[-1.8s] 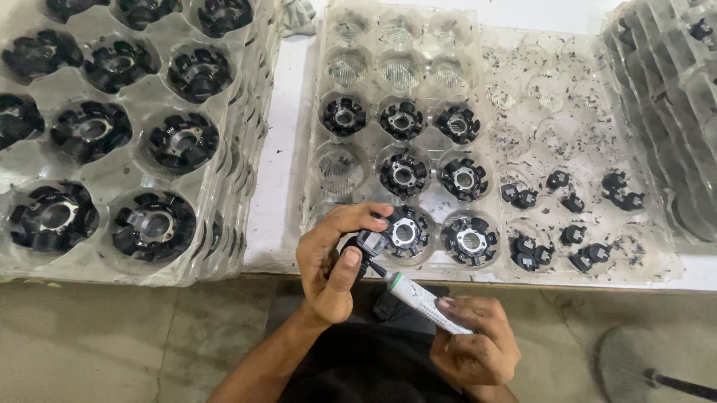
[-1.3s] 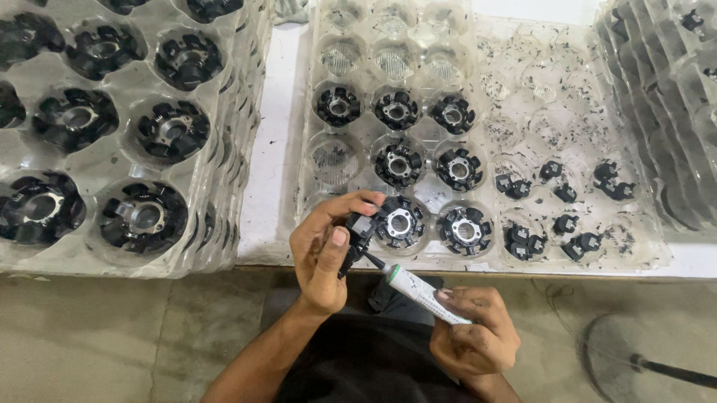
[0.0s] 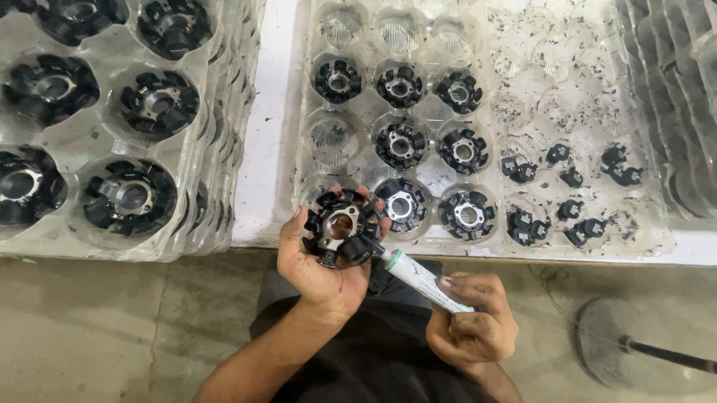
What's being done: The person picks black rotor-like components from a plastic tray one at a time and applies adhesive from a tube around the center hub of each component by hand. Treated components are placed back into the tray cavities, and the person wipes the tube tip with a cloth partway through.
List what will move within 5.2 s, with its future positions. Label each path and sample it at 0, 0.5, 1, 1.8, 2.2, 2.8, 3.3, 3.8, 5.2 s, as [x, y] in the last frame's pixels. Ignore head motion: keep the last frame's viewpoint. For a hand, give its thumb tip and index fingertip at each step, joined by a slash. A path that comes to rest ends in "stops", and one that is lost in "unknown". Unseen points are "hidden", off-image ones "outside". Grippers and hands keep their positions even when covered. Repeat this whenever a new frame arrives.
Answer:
white adhesive tube with black nozzle: [419, 279] [462, 261] [486, 275] [464, 258] [418, 283] [417, 284] [417, 282] [419, 237] [442, 264]
black rotor with silver hub: [342, 227] [299, 130] [332, 138] stops
black rotor with silver hub: [337, 82] [337, 82] [350, 81] [332, 176] [335, 237] [346, 243] [342, 233] [338, 196] [314, 74]
left hand: [296, 207]/[335, 190] [263, 103]/[291, 102] [336, 76]/[337, 73] [281, 171]/[316, 133] [316, 233]/[345, 195] [337, 233]/[365, 204] [327, 219]/[358, 195] [292, 178]/[331, 157] [289, 50]/[301, 52]
right hand: [435, 289]/[464, 320] [475, 273]/[501, 305] [492, 289]/[524, 320] [468, 279]/[498, 296] [431, 291]/[460, 324] [440, 290]/[463, 326] [440, 290]/[460, 323] [435, 243]/[457, 279] [452, 275]/[484, 302]

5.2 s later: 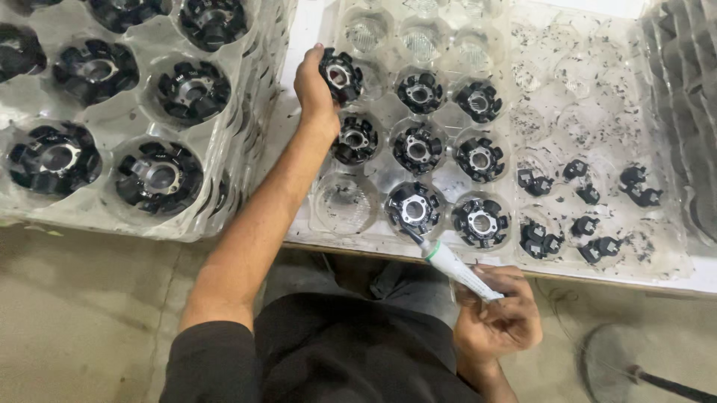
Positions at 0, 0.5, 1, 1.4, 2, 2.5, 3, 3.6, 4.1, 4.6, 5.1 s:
white adhesive tube with black nozzle: [454, 268] [454, 271] [504, 270] [480, 250] [424, 276] [421, 273] [422, 275] [435, 276] [453, 289] [469, 283] [471, 280]
black rotor with silver hub: [339, 75] [381, 80] [361, 82] stops
black rotor with silver hub: [419, 92] [419, 92] [435, 92] [391, 162] [359, 210] [372, 211] [372, 208] [363, 208] [383, 216] [397, 223] [403, 227]
left hand: [316, 51]/[327, 54] [371, 75]/[382, 67] [453, 102]/[428, 93] [362, 165]/[385, 137] [347, 206]/[373, 185] [361, 209]/[385, 189] [355, 201]/[380, 184] [329, 194]/[358, 171] [354, 195]/[382, 186] [376, 198]/[400, 193] [379, 201]/[405, 197]
right hand: [463, 279]/[493, 308] [459, 281]/[489, 310] [505, 285]/[523, 308] [480, 269]/[510, 288] [436, 285]/[458, 315] [439, 280]/[458, 314] [444, 286]/[459, 317] [449, 284]/[471, 318] [463, 297]/[491, 324] [470, 291]/[496, 314] [470, 295]/[495, 306]

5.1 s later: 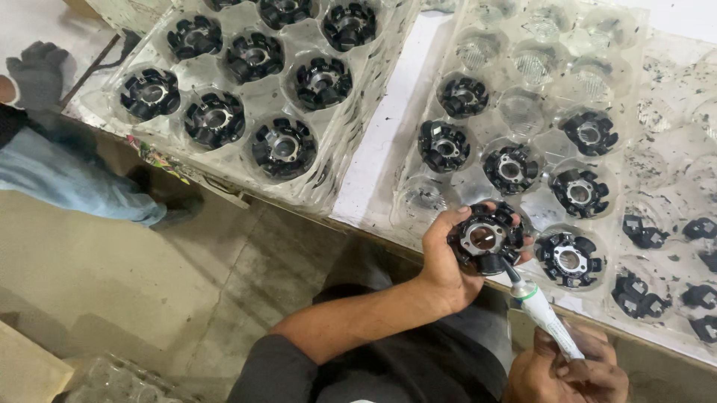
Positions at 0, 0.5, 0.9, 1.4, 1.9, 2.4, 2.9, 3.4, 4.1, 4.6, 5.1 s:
white adhesive tube with black nozzle: [544, 316] [544, 318] [521, 316] [515, 315] [553, 335] [566, 346] [527, 327] [521, 326] [516, 318] [515, 320] [538, 333]
black rotor with silver hub: [485, 237] [482, 243] [469, 239] [466, 237] [522, 90] [526, 113] stops
small black bobbin with metal tab: [435, 131] [435, 131] [435, 131] [435, 131] [435, 131] [442, 126] [449, 122] [456, 118] [486, 183] [487, 213] [546, 198]
left hand: [464, 208]/[491, 211] [456, 212]/[495, 213] [446, 209]/[480, 211] [444, 205]/[477, 208] [510, 58]/[514, 62] [545, 69]/[550, 53] [444, 131]/[472, 112] [458, 126]/[469, 106] [473, 202]/[478, 170] [472, 222]/[492, 201] [546, 215]/[537, 187]
right hand: [539, 331]/[568, 350] [555, 329]/[567, 376] [537, 342]/[554, 376] [532, 340]/[551, 379] [565, 355]/[585, 402] [572, 362]/outside [535, 341]/[556, 380] [529, 343]/[551, 380] [525, 336]/[546, 370] [524, 336]/[544, 370] [542, 348]/[563, 389]

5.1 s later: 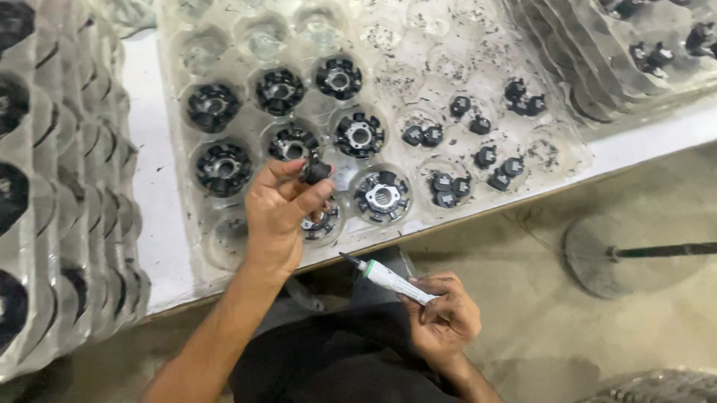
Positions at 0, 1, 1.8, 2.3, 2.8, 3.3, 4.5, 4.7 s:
white adhesive tube with black nozzle: [391, 281] [500, 267] [488, 260] [448, 257] [419, 256] [408, 258] [429, 245] [424, 229]
small black bobbin with metal tab: [316, 171] [486, 102] [486, 113] stops
left hand: [323, 188]/[305, 165] [486, 110]/[472, 93] [475, 57]/[481, 70] [343, 178]/[348, 158] [188, 343]/[187, 334] [185, 304]/[193, 281] [354, 228]/[318, 214] [323, 257]/[310, 237]
right hand: [401, 290]/[429, 313] [503, 277]/[521, 303] [493, 273]/[514, 298] [452, 268]/[477, 289] [427, 268]/[457, 286] [415, 269]/[445, 288] [435, 260]/[469, 280] [434, 247]/[461, 256]

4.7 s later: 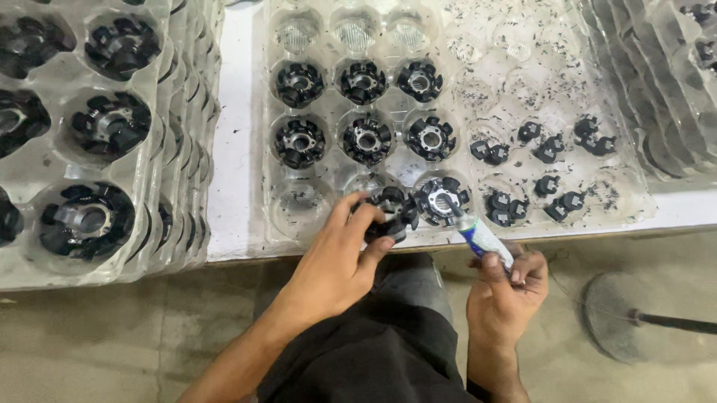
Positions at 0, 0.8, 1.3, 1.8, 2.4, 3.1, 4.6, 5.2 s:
white adhesive tube with black nozzle: [483, 240] [420, 212] [407, 238] [402, 246] [402, 246] [404, 244] [487, 249] [486, 233]
black rotor with silver hub: [389, 213] [310, 156] [325, 194] [338, 199] [335, 197] [327, 200] [374, 200] [374, 200]
black rotor with silver hub: [366, 139] [366, 139] [366, 139] [366, 139] [366, 139] [366, 139] [369, 135] [355, 215]
left hand: [389, 242]/[376, 222] [269, 154]/[306, 117] [280, 192]/[331, 165] [304, 194]/[347, 171] [297, 187]/[340, 164] [276, 189]/[319, 169] [385, 154]/[366, 150] [303, 210]/[337, 210]
right hand: [491, 258]/[515, 273] [428, 227]/[458, 243] [428, 244]/[450, 274] [424, 251]/[444, 285] [429, 255]/[445, 286] [428, 248]/[446, 285] [491, 265]/[527, 296] [487, 253]/[515, 265]

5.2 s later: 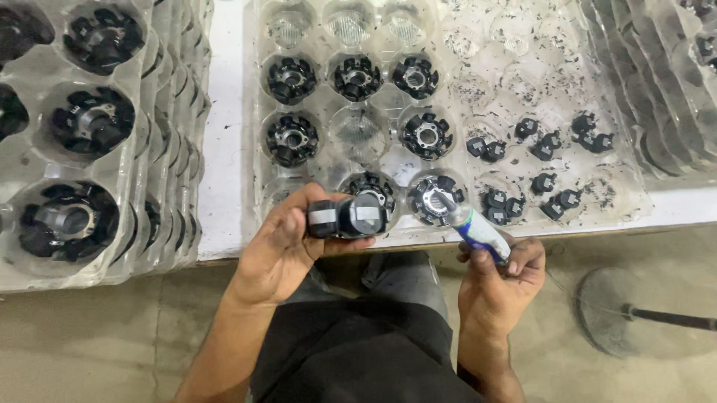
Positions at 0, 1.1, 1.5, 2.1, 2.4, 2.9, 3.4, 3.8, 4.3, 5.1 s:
white adhesive tube with black nozzle: [481, 233] [408, 268] [401, 274] [399, 275] [400, 276] [408, 277] [406, 275] [402, 277] [493, 267] [543, 250]
black rotor with silver hub: [345, 217] [290, 198] [300, 227] [313, 225] [314, 225] [308, 222] [318, 225] [319, 226] [375, 127] [360, 139]
left hand: [291, 212]/[328, 212] [241, 195]/[295, 159] [292, 232]/[329, 192] [298, 219]/[335, 197] [299, 221]/[333, 198] [265, 209]/[302, 181] [277, 206]/[316, 189] [281, 204]/[320, 190] [370, 95]/[375, 94] [457, 229]/[439, 196]
right hand: [482, 253]/[509, 265] [417, 276]/[451, 303] [419, 274]/[448, 310] [422, 277]/[446, 313] [424, 277]/[447, 313] [426, 286]/[454, 316] [426, 278]/[453, 308] [426, 287]/[450, 315] [495, 276]/[534, 318] [543, 261]/[568, 291]

